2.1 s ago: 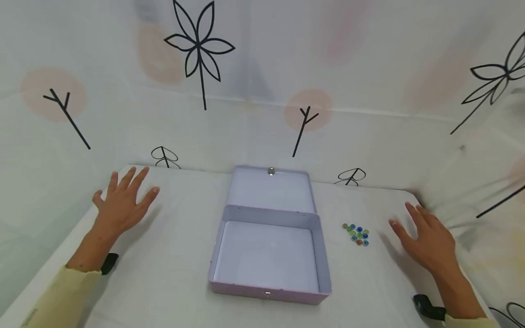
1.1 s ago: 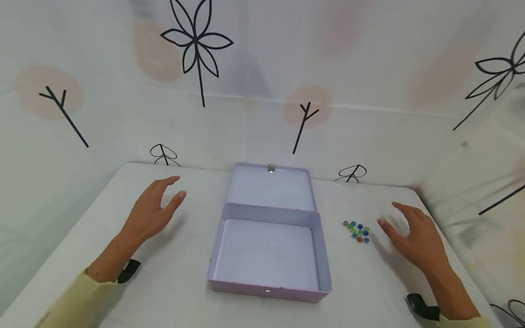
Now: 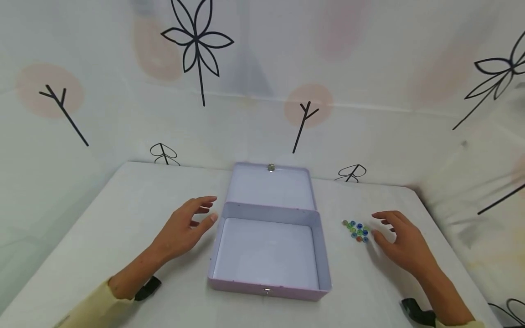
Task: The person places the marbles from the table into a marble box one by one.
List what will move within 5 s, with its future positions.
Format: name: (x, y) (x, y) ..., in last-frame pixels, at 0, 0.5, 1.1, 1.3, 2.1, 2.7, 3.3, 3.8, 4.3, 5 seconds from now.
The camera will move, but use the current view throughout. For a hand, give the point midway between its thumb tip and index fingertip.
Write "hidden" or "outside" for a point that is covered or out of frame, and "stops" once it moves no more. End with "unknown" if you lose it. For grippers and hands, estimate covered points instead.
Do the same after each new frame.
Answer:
clear yellow-green marble: (365, 228) (365, 228) (365, 228) (366, 229) (369, 231) (371, 232) (376, 232) (366, 229) (337, 246) (322, 259)
left hand: (223, 208) (229, 215) stops
right hand: (382, 226) (378, 229) (375, 233) (376, 234) (380, 237) (381, 237) (383, 236) (375, 233) (347, 250) (330, 265)

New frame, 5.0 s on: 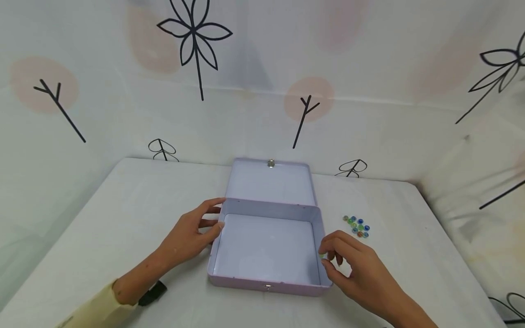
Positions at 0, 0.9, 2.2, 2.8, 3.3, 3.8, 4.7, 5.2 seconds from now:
clear yellow-green marble: (323, 256) (279, 256) stops
dark blue marble: (367, 228) (367, 228) (367, 228) (367, 228) (371, 231) (370, 227) (337, 242) (322, 255)
right hand: (331, 262) (358, 238) (379, 230) (379, 232) (381, 233) (379, 229) (349, 246) (332, 259)

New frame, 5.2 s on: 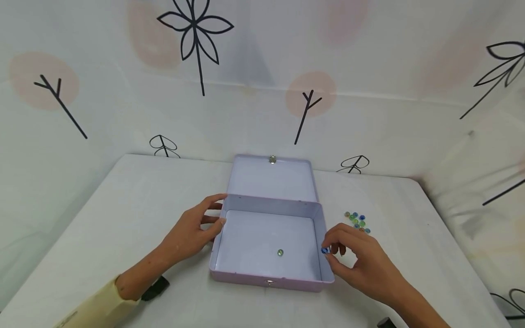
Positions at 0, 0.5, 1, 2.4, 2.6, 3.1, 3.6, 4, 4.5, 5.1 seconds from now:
dark blue marble: (325, 251) (297, 231) stops
light blue marble: (367, 231) (367, 231) (367, 231) (367, 231) (367, 230) (368, 229) (358, 227) (342, 239) (326, 249) (306, 246)
right hand: (334, 255) (339, 249) (355, 234) (376, 233) (374, 233) (376, 232) (366, 232) (353, 245) (336, 256) (342, 248)

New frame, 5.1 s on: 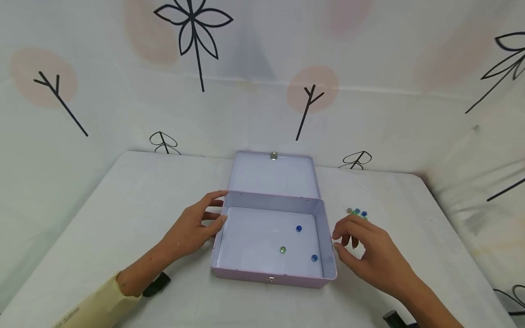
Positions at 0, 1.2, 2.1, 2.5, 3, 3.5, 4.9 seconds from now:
orange marble: (363, 227) (363, 227) (363, 226) (365, 227) (364, 227) (359, 226) (328, 248)
right hand: (344, 246) (371, 224) (373, 230) (374, 233) (374, 233) (369, 231) (341, 253)

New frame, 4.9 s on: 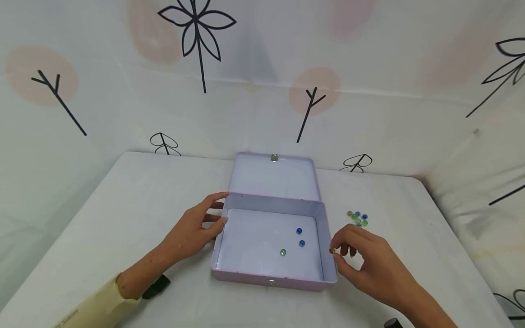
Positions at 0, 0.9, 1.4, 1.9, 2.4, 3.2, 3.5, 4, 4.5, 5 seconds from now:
orange marble: (332, 251) (324, 254) (286, 247) stops
right hand: (343, 256) (334, 261) (344, 250) (361, 233) (368, 227) (376, 225) (376, 226) (376, 228) (379, 234) (376, 231)

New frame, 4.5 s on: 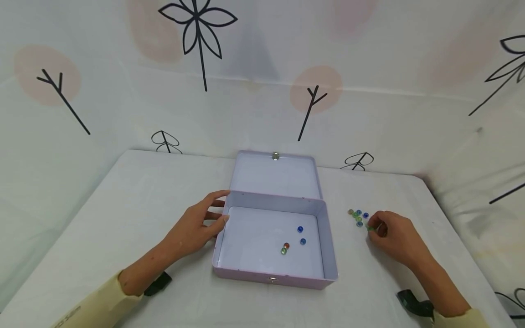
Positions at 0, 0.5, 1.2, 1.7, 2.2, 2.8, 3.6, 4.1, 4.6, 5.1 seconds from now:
green marble: (371, 228) (365, 226) (354, 227) (338, 236) (327, 246) (271, 254) stops
right hand: (380, 232) (377, 229) (363, 233) (350, 241) (337, 252) (336, 252) (355, 235) (365, 226) (370, 226) (370, 228)

